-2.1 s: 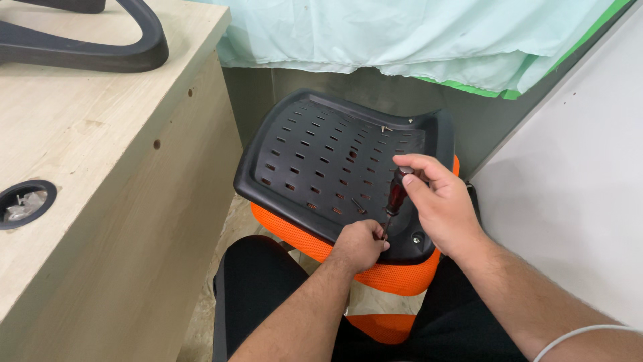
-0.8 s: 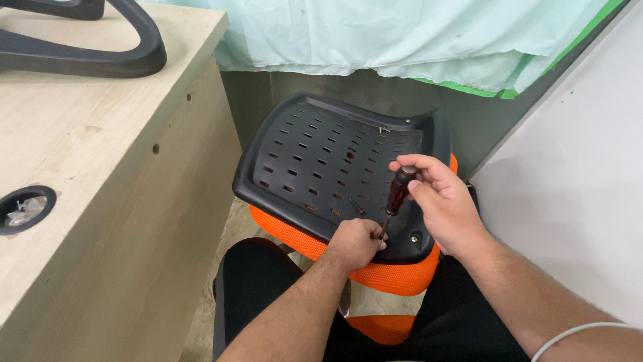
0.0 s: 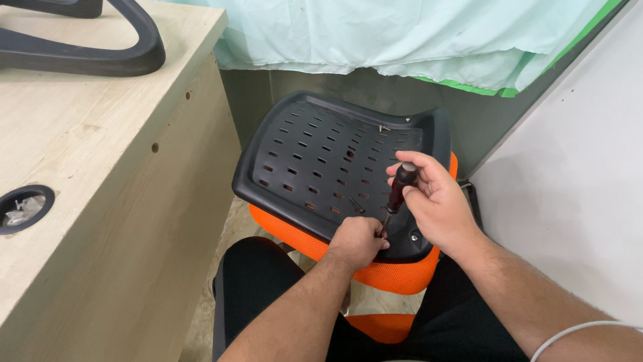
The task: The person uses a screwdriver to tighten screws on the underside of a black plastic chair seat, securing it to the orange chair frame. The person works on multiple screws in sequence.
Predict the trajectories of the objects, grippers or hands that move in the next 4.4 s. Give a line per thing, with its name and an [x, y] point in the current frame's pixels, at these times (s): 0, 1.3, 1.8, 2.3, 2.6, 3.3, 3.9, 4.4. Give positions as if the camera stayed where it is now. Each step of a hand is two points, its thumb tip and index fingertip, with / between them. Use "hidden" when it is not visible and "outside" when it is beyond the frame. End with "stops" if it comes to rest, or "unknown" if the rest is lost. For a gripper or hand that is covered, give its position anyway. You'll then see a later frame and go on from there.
right hand: [405, 191]/[396, 157] [395, 191]/[388, 161] [392, 190]/[389, 161] [389, 193]/[388, 161] [393, 193]/[386, 159] [391, 192]/[389, 164] [398, 189]/[387, 156] [397, 191]/[399, 148]

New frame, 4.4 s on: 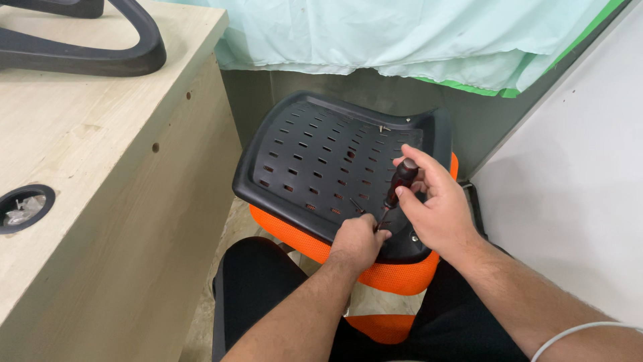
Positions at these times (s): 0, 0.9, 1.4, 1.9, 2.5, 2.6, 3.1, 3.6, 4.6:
dark red-handled screwdriver: [395, 192] [412, 203] [429, 195] [429, 205] [429, 201] [429, 201] [429, 201] [430, 202] [417, 207]
black perforated plastic chair shell: [341, 169] [343, 167] [341, 172] [341, 182] [340, 181] stops
orange mesh chair: [393, 278] [394, 278] [388, 281] [390, 290] [390, 295] stops
silver screw: [414, 238] [414, 238] [414, 238] [414, 238] [414, 238] [414, 238] [414, 238] [414, 238] [390, 254]
left hand: [389, 235]/[374, 235] [412, 247]/[390, 237] [398, 240]/[380, 234] [388, 242]/[390, 231] [405, 260]/[388, 233] [404, 260]/[388, 234] [405, 260]/[389, 238] [403, 260]/[388, 238] [406, 261]/[389, 228]
right hand: [400, 191]/[403, 149] [429, 198]/[430, 182] [447, 183]/[451, 166] [441, 190]/[445, 165] [440, 190]/[442, 164] [440, 189]/[441, 164] [441, 190]/[443, 165] [443, 187]/[444, 165] [426, 196]/[426, 165]

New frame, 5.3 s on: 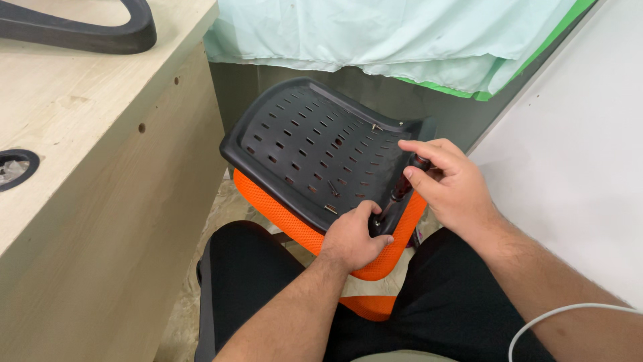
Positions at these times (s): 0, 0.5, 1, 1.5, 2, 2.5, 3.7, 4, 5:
dark red-handled screwdriver: [402, 187] [401, 186] [403, 181] [410, 185] [410, 178] [406, 179] stops
left hand: [389, 240]/[376, 212] [391, 244]/[377, 216] [390, 242]/[375, 214] [408, 217]/[399, 187] [409, 192]/[409, 176] [411, 196]/[403, 182] [403, 191]/[403, 179] [405, 196]/[403, 182] [400, 193]/[400, 186]
right hand: [408, 172]/[400, 147] [412, 174]/[395, 145] [417, 171]/[407, 145] [421, 156]/[416, 143] [437, 158]/[419, 148] [433, 156]/[419, 148] [427, 165]/[421, 147] [418, 171]/[417, 149] [421, 174]/[412, 161]

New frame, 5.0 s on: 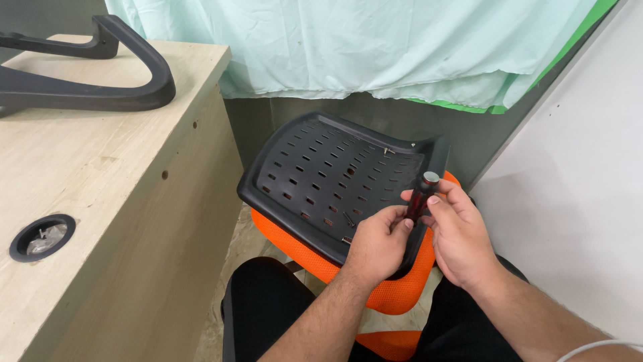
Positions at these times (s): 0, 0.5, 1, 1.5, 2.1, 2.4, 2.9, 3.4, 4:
left hand: [413, 220]/[413, 212] [413, 221]/[413, 211] [419, 231]/[410, 221] [418, 232]/[410, 219] [414, 231]/[404, 219] [416, 229]/[405, 217] [420, 222]/[417, 215] [422, 229]/[414, 218] [393, 255]/[394, 246]
right hand: [433, 200]/[423, 186] [439, 197]/[432, 179] [425, 200]/[424, 177] [427, 194]/[420, 171] [428, 188]/[421, 168] [432, 187]/[422, 174] [442, 185]/[426, 170] [429, 189]/[420, 170] [438, 191]/[420, 176]

